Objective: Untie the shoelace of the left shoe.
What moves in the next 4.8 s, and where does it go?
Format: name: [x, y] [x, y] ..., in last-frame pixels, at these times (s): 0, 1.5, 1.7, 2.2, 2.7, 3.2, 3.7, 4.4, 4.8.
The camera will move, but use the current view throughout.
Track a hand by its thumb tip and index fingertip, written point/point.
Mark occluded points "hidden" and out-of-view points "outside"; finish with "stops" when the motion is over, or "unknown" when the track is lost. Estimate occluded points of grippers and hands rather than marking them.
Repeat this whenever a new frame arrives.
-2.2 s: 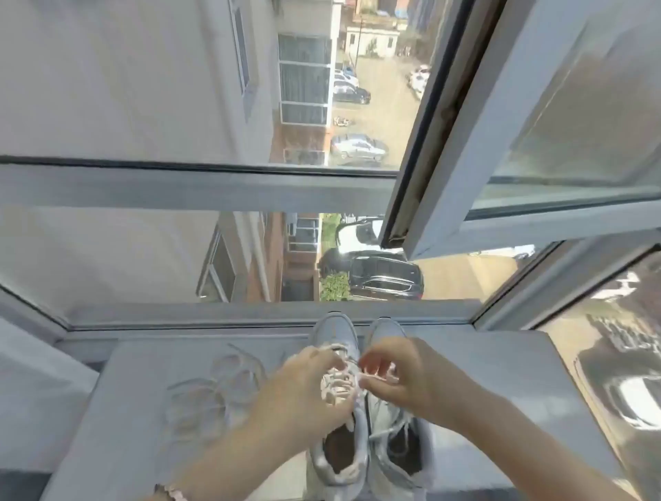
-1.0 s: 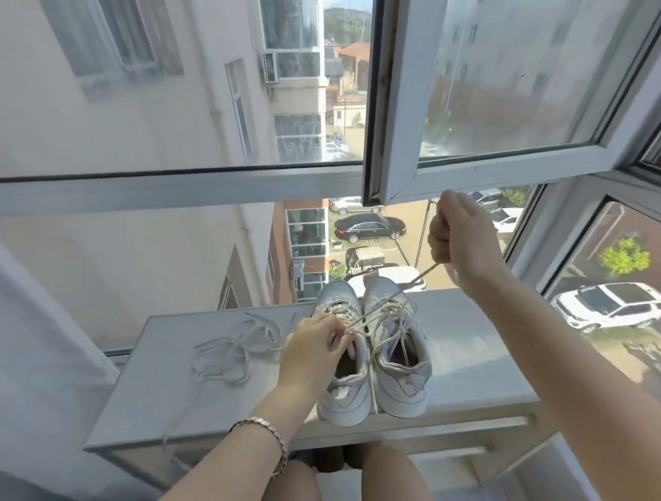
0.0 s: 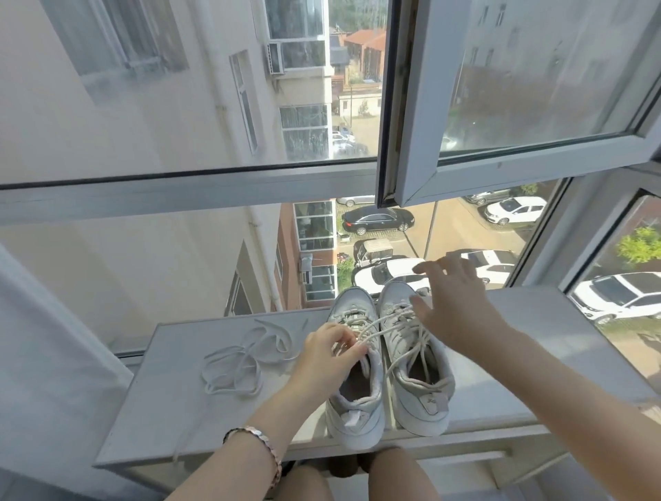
white sneaker: [355, 370] [309, 374] [310, 377] [340, 379] [346, 381] stops
white shoelace: [370, 326] [324, 341] [308, 347] [336, 339] [330, 348] [331, 347] [355, 332] [346, 335] [350, 330]
left hand: [365, 340]/[357, 352] [291, 332]/[293, 306] [306, 353]/[311, 354] [329, 369]/[333, 336] [336, 370]/[345, 343] [340, 372]/[345, 339] [336, 370]/[341, 338] [335, 357]/[336, 333] [336, 359]/[336, 330]
right hand: [412, 287]/[416, 267] [337, 317]/[331, 306] [306, 337]/[313, 331] [347, 326]/[354, 332] [325, 342]/[329, 340] [327, 337]/[325, 330] [392, 288]/[386, 289] [336, 298]/[345, 311] [350, 291]/[362, 290]

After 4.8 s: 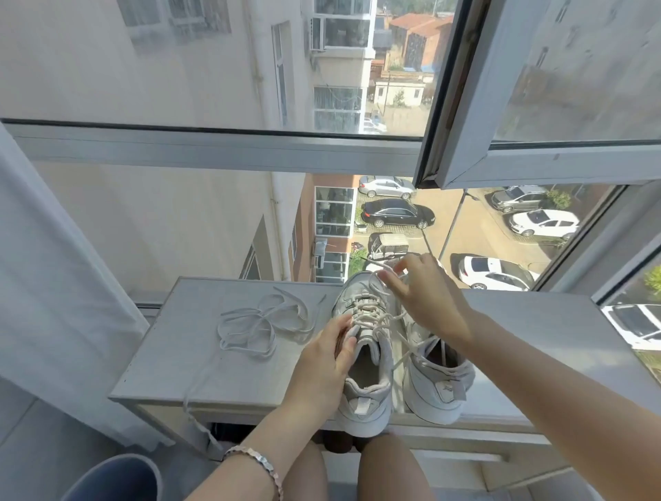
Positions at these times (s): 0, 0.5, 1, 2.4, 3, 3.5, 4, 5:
white sneaker: [366, 356] [365, 357] [367, 356] [357, 354] [356, 361] stops
white shoelace: [372, 308] [376, 326] [376, 318] [366, 311] [341, 307] [334, 307] [374, 327] [352, 320]
left hand: [355, 333]/[358, 306] [353, 334]/[370, 312] [372, 309]/[373, 317] [353, 281]/[351, 295] [299, 272]/[288, 275] [272, 271]/[269, 271] [383, 322]/[387, 319] [323, 299]/[322, 279]
right hand: [377, 268]/[388, 270] [376, 370]/[407, 390] [370, 343]/[403, 359] [378, 333]/[398, 360] [384, 342]/[401, 355] [394, 355]/[403, 359] [373, 338]/[384, 361] [372, 341]/[378, 350]

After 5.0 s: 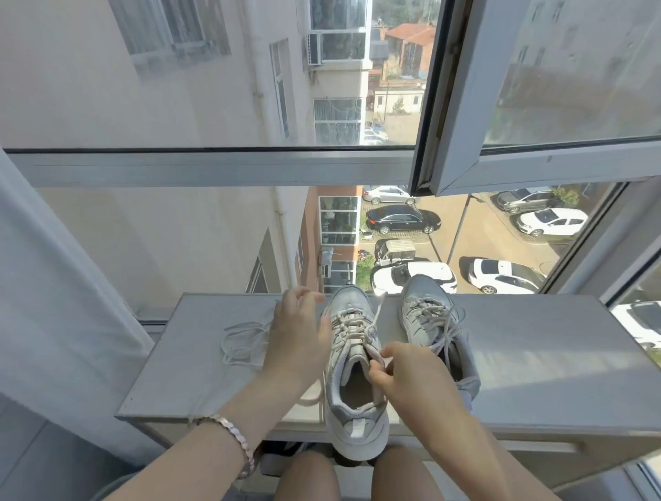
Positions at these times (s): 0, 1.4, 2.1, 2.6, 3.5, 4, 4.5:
white shoelace: [351, 331] [341, 339] [342, 338] [368, 321] [347, 327] [362, 320] [366, 334]
left hand: [321, 311]/[320, 291] [355, 337]/[350, 327] [357, 336]/[352, 335] [354, 337]/[348, 330] [350, 339]/[347, 326] [353, 338]/[347, 326] [361, 329]/[366, 327]
right hand: [372, 352]/[379, 360] [343, 332]/[346, 332] [343, 323]/[335, 327] [417, 275]/[402, 277] [346, 321]/[337, 310] [380, 272]/[380, 276] [361, 339]/[376, 348]

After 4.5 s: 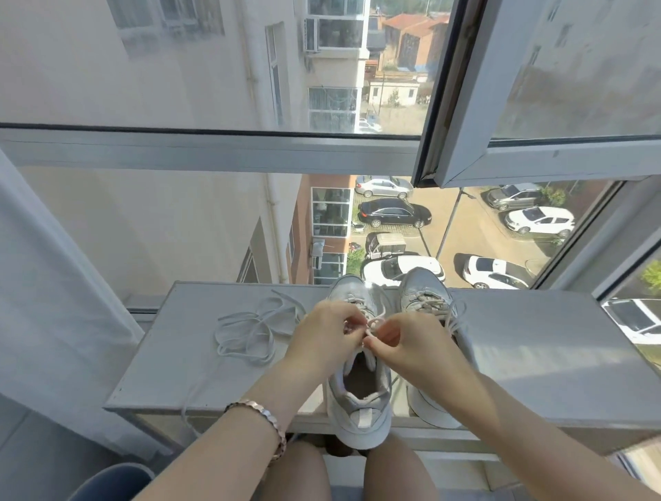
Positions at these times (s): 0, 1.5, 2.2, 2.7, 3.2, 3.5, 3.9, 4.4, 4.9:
white shoelace: [367, 325] [365, 322] [366, 323] [346, 320] [367, 333] [340, 320] [368, 337] [361, 331] [341, 324]
left hand: [362, 320]/[366, 319] [369, 307]/[367, 277] [360, 315]/[338, 320] [304, 284]/[306, 278] [365, 318]/[358, 319] [298, 289]/[305, 299] [364, 319]/[376, 314] [351, 306]/[348, 314] [274, 291]/[286, 297]
right hand: [362, 331]/[377, 340] [379, 337]/[389, 352] [372, 337]/[383, 349] [379, 340]/[390, 355] [372, 339]/[383, 353] [371, 339]/[382, 353] [369, 341]/[379, 351] [364, 338]/[374, 351] [373, 349]/[384, 360]

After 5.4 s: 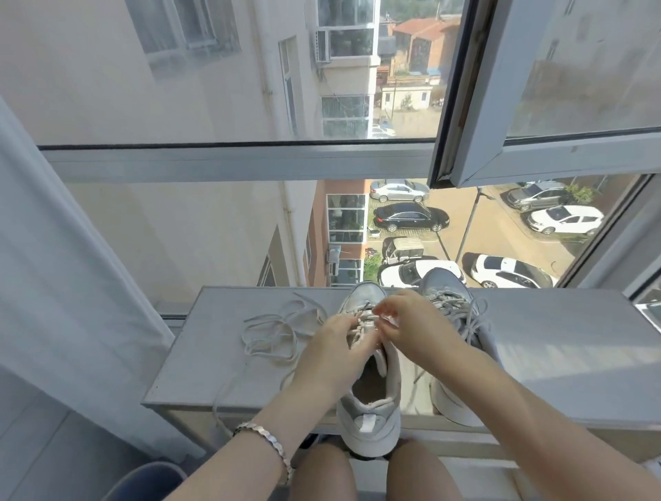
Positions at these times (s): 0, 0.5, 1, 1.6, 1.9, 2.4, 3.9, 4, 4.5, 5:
white shoelace: [368, 318] [351, 318] [358, 327] [357, 331] [363, 322] [357, 332] [371, 318] [361, 325] [377, 317] [367, 319]
left hand: [377, 326]/[368, 315] [343, 323]/[353, 340] [366, 329]/[366, 327] [363, 330]/[362, 322] [363, 331]/[361, 322] [364, 331]/[366, 330] [364, 332]/[364, 335] stops
right hand: [371, 314]/[368, 306] [351, 319]/[349, 314] [365, 327]/[365, 326] [358, 321]/[345, 317] [367, 306]/[369, 303] [364, 323]/[347, 320] [384, 291]/[363, 285] [366, 314]/[349, 307] [421, 281]/[413, 291] [375, 298]/[368, 300]

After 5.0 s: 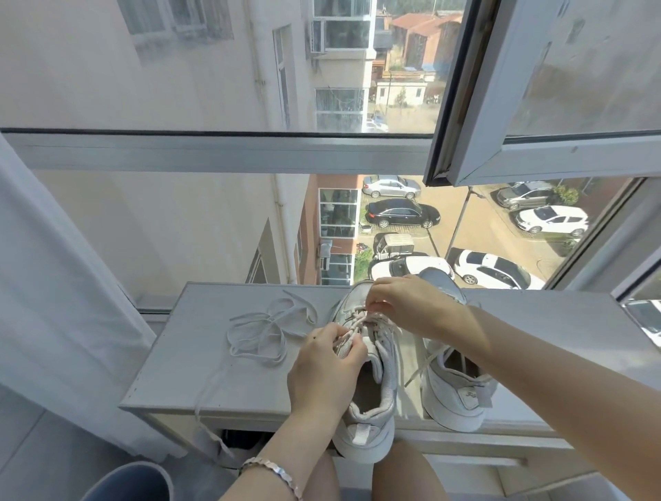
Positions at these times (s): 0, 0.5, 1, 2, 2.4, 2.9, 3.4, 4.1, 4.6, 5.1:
white sneaker: [367, 374] [366, 373] [367, 371] [362, 375] [363, 376] [362, 380] stops
white shoelace: [358, 320] [366, 314] [367, 320] [388, 335] [371, 321] [378, 334] [373, 325] [374, 320] [385, 336] [357, 324]
left hand: [355, 332]/[355, 336] [357, 330]/[354, 334] [353, 330]/[359, 314] [382, 332]/[379, 326] [357, 305]/[356, 315] [370, 327]/[367, 330] [364, 296]/[349, 302] [364, 288]/[355, 299] [387, 333]/[383, 320] [318, 285]/[319, 285]
right hand: [367, 299]/[359, 299] [381, 282]/[382, 285] [378, 303]/[384, 287] [391, 342]/[396, 323] [386, 339]/[389, 329] [380, 339]/[388, 341] [388, 341]/[394, 347] [397, 342]/[402, 349] [388, 346]/[398, 354] [388, 347]/[398, 354]

